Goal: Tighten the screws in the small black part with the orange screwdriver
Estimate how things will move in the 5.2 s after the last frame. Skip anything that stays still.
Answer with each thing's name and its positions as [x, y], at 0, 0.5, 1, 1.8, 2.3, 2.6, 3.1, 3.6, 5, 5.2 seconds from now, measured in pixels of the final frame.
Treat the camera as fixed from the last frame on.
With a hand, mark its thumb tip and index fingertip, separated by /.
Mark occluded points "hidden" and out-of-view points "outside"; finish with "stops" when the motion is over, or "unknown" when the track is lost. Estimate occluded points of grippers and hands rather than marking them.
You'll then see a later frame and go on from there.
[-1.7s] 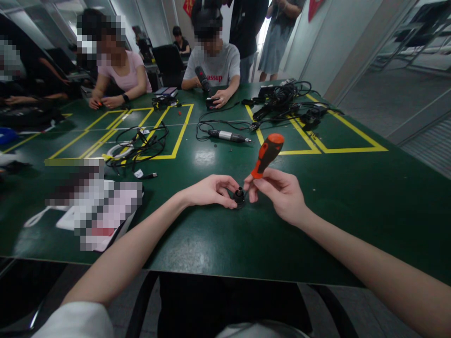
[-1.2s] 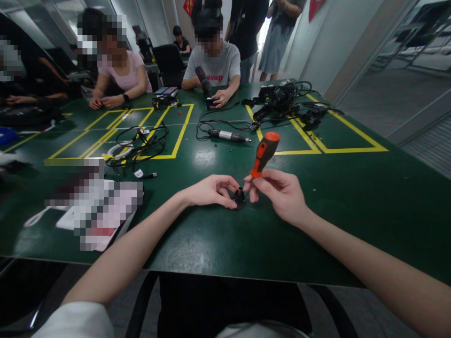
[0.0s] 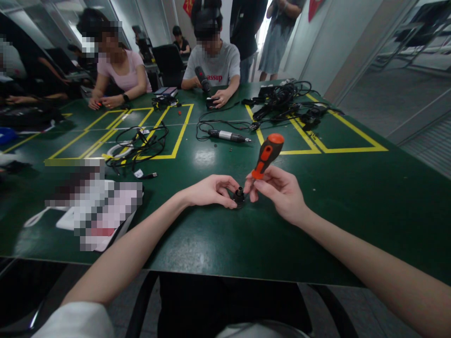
orange and black screwdriver: [264, 161] [261, 162] [262, 163] [267, 163] [274, 164] [265, 167] [264, 162] [263, 160] [263, 163] [262, 157]
right hand: [271, 183]/[269, 182] [271, 182]/[268, 182] [270, 181]/[267, 188] [269, 184]/[273, 185] [268, 183]/[272, 185] [264, 190]/[269, 186] [271, 184]/[268, 184] [272, 181]/[269, 183] [266, 182]/[269, 185] [274, 177]/[266, 179]

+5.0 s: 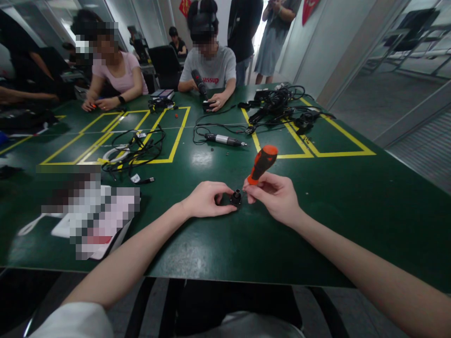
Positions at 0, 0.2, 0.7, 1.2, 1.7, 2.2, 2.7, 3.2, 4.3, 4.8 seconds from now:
orange and black screwdriver: [259, 169] [258, 164] [267, 181] [268, 183] [262, 174] [261, 177] [261, 177] [266, 177] [259, 173] [258, 174]
right hand: [262, 189]/[265, 190] [269, 183]/[262, 184] [258, 198]/[268, 199] [262, 196]/[266, 193] [269, 187]/[263, 191] [265, 190]/[265, 198] [263, 193]/[266, 197] [267, 189]/[269, 191] [268, 188]/[263, 194] [267, 187]/[264, 194]

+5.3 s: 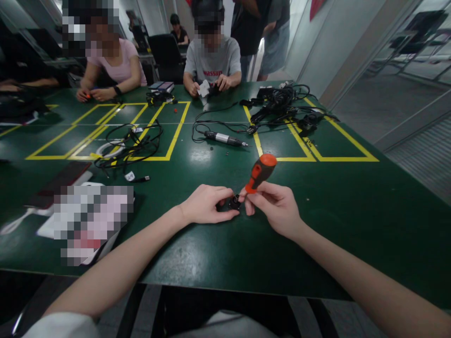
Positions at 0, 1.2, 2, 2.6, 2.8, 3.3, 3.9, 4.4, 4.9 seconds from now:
orange and black screwdriver: [256, 177] [257, 177] [260, 178] [261, 178] [260, 182] [264, 187] [262, 181] [262, 187] [259, 175]

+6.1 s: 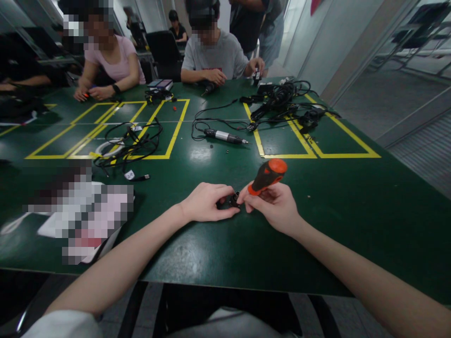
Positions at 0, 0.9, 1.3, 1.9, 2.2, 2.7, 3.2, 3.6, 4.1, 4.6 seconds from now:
orange and black screwdriver: [261, 180] [260, 178] [259, 176] [266, 171] [264, 183] [267, 170] [262, 181] [254, 178] [255, 181] [267, 180]
right hand: [261, 198]/[264, 200] [258, 200]/[264, 198] [262, 195]/[264, 200] [267, 193]/[273, 168] [263, 197]/[263, 187] [265, 192]/[284, 136] [261, 201]/[273, 158] [267, 182]/[264, 163] [279, 172]/[261, 177] [302, 153]/[287, 172]

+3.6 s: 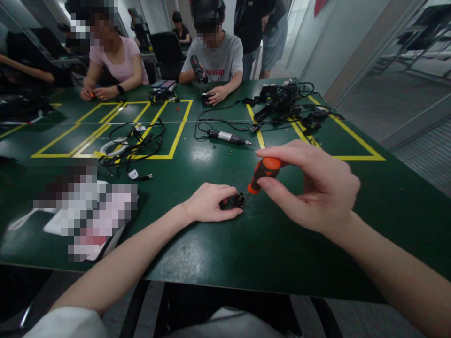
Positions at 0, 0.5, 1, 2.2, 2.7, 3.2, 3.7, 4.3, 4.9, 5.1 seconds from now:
orange and black screwdriver: [259, 178] [261, 181] [273, 181] [278, 181] [282, 181] [268, 184] [290, 176] [283, 176] [283, 173] [279, 172]
right hand: [273, 182]/[270, 164] [286, 173]/[267, 177] [310, 154]/[293, 172] [323, 157]/[301, 179] [358, 138]/[309, 200] [262, 197]/[273, 195] [359, 143]/[325, 197] [348, 138]/[307, 188] [339, 130]/[305, 174] [324, 134]/[303, 174]

